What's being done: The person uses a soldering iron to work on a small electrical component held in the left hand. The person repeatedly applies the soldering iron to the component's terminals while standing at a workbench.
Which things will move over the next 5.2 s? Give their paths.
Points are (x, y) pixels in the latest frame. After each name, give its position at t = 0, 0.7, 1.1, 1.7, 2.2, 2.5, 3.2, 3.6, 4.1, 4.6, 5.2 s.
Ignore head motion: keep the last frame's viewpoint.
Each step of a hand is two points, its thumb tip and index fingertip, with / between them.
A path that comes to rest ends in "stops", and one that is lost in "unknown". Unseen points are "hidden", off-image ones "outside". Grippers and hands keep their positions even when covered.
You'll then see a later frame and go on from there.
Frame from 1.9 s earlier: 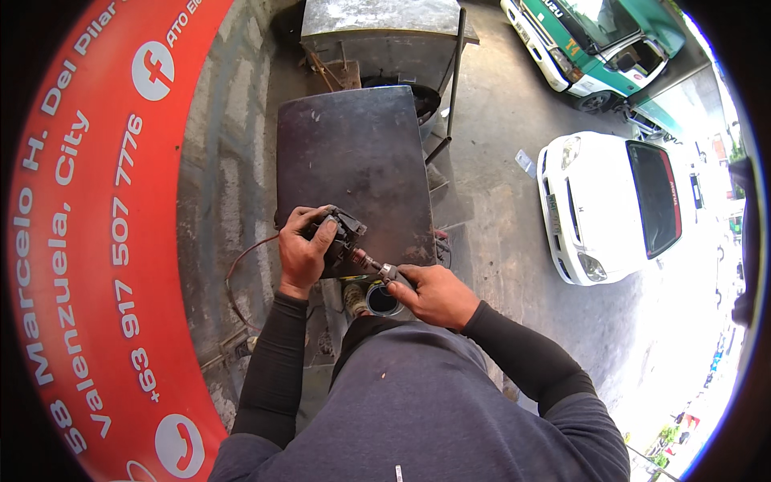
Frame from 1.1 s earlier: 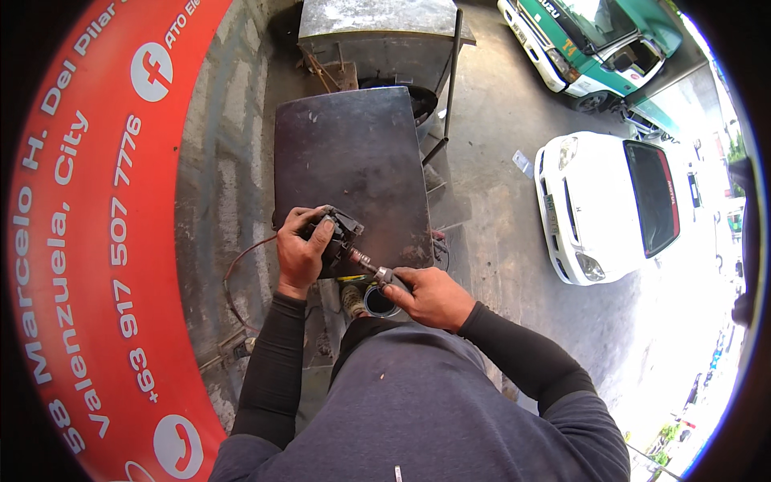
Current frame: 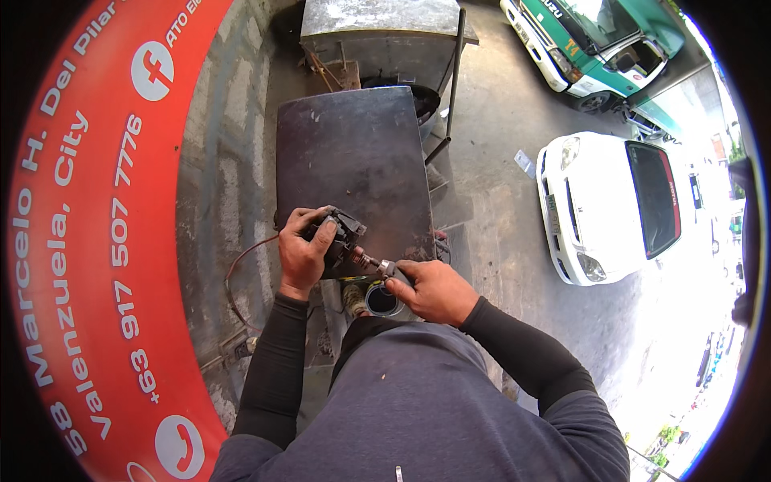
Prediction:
left hand: (332, 222)/(330, 209) (332, 222)/(328, 209) (334, 219)/(330, 208) (334, 217)/(331, 207) (335, 216)/(330, 207) (334, 217)/(330, 207) (324, 235)/(321, 215) stops

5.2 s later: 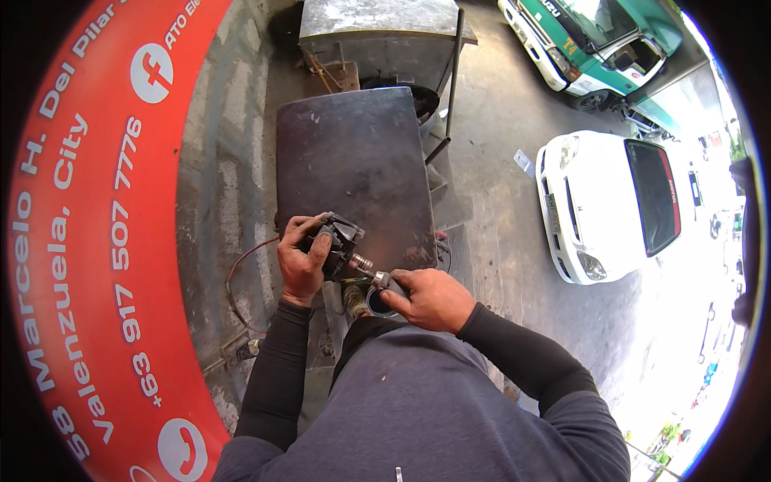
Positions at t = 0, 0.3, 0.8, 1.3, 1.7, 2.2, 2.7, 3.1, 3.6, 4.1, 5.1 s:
black alternator rotor with copper slip rings: (337, 242) (337, 243) (336, 243) (337, 240) (339, 238) (340, 237) (339, 238) (337, 241) (347, 214) (339, 230) (345, 232)
gray rotary tool with reddish tip: (387, 282) (392, 275) (393, 270) (391, 271) (388, 279) (391, 274) (389, 278) (396, 272) (420, 253) (397, 265) (397, 276)
left hand: (327, 234)/(324, 214) (325, 234)/(323, 215) (326, 234)/(323, 215) (327, 229)/(325, 214) (330, 222)/(327, 211) (330, 222)/(328, 211) (330, 222)/(327, 211) (327, 228)/(324, 214) (339, 205)/(336, 190) (338, 221)/(335, 203) (344, 222)/(340, 206)
right hand: (385, 293)/(395, 285) (389, 287)/(397, 280) (387, 282)/(399, 280) (388, 286)/(399, 279) (388, 290)/(399, 283) (388, 285)/(399, 279) (389, 286)/(397, 280) (391, 282)/(404, 283) (417, 262)/(419, 261) (395, 274)/(406, 278) (394, 281)/(404, 282)

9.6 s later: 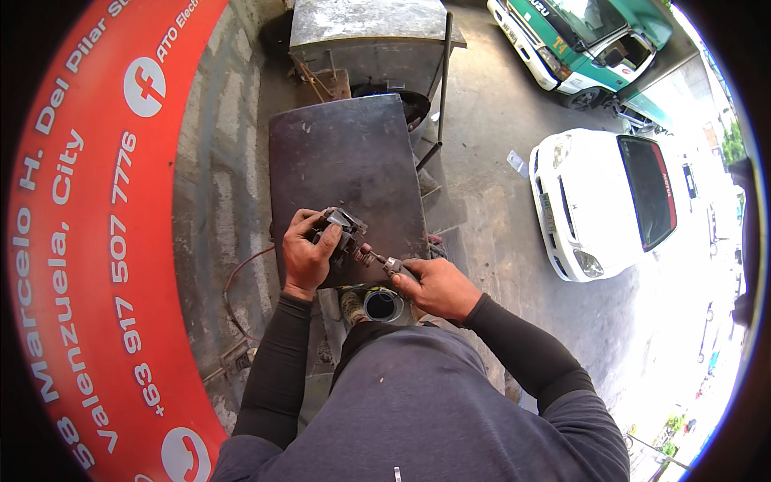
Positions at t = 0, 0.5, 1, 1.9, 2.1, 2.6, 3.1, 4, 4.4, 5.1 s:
left hand: (337, 224)/(333, 212) (336, 225)/(332, 212) (337, 224)/(332, 211) (337, 224)/(332, 211) (338, 224)/(333, 212) (344, 218)/(336, 211) (345, 214)/(338, 210) (345, 212)/(337, 210) (348, 205)/(339, 206) (342, 215)/(337, 211)

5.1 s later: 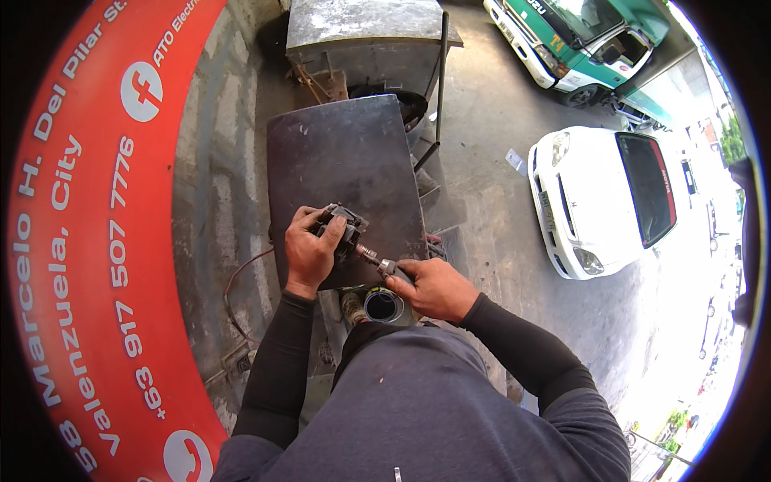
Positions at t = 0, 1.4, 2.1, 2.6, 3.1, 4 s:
gray rotary tool with reddish tip: (392, 270) (396, 268) (393, 269) (416, 266) (399, 273) (391, 279)
left hand: (342, 217)/(336, 213) (336, 226)/(330, 214) (332, 227)/(329, 217) (329, 218)/(323, 183) (331, 223)/(331, 208) (342, 221)/(340, 208)
right hand: (388, 278)/(399, 276) (394, 276)/(404, 275) (392, 277)/(401, 276) (414, 277)/(418, 273) (397, 282)/(407, 287) (384, 288)/(398, 290)

